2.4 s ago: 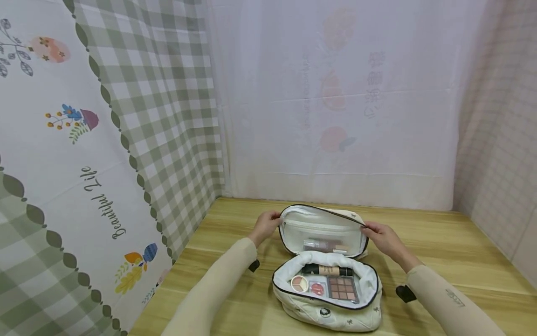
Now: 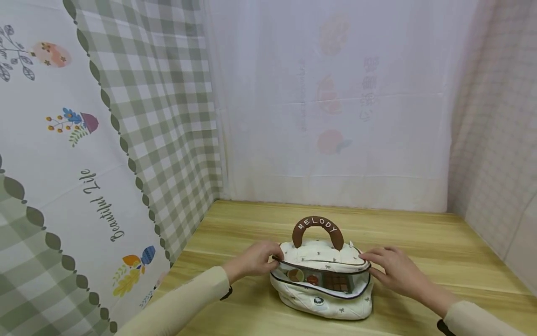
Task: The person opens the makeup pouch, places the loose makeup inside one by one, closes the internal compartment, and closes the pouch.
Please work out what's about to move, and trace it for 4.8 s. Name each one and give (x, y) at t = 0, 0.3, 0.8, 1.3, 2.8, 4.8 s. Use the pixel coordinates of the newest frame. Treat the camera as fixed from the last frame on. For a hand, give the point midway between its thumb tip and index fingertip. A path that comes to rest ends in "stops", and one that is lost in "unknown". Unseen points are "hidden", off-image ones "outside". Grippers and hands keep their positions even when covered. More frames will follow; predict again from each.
left hand: (285, 266) (287, 281) (296, 294) (297, 291) (305, 263) (305, 265)
right hand: (368, 266) (368, 279) (372, 298) (368, 297) (366, 282) unknown

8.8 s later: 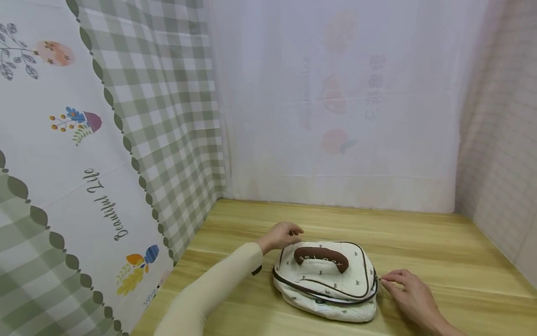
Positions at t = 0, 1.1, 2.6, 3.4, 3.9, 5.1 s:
left hand: (308, 239) (309, 245) (290, 261) (309, 239) (320, 240) (298, 237)
right hand: (389, 285) (379, 274) (365, 253) (362, 249) (361, 251) (354, 252)

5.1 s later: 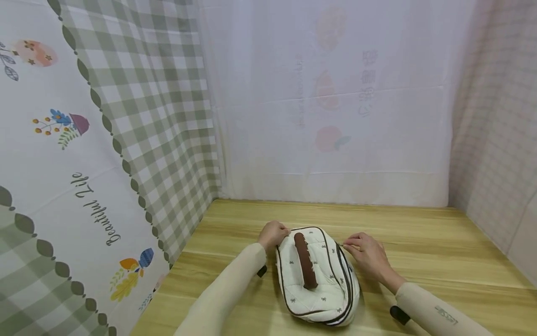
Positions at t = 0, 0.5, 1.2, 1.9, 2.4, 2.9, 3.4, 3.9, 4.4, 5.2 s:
white quilted makeup pouch with brown handle: (317, 276) (315, 273) (308, 268) (303, 265) (304, 267) (303, 269) (299, 264) (295, 263) (292, 266) (295, 274)
left hand: (295, 235) (287, 237) (275, 239) (259, 259) (276, 232) (296, 236) (287, 235) (278, 238) (271, 247) (284, 248)

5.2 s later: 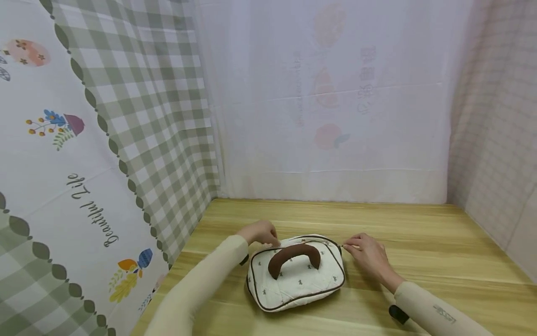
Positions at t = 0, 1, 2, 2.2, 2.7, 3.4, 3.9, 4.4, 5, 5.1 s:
white quilted makeup pouch with brown handle: (295, 273) (294, 271) (280, 268) (280, 268) (279, 268) (279, 268) (287, 265) (311, 270) (316, 274) (315, 274)
left hand: (283, 247) (304, 237) (284, 235) (284, 235) (282, 234) (271, 245) (274, 245) (289, 265) (287, 242) (291, 234)
right hand: (351, 248) (347, 251) (332, 283) (332, 282) (329, 270) (316, 280) (327, 261) (342, 240) (348, 252) (349, 259)

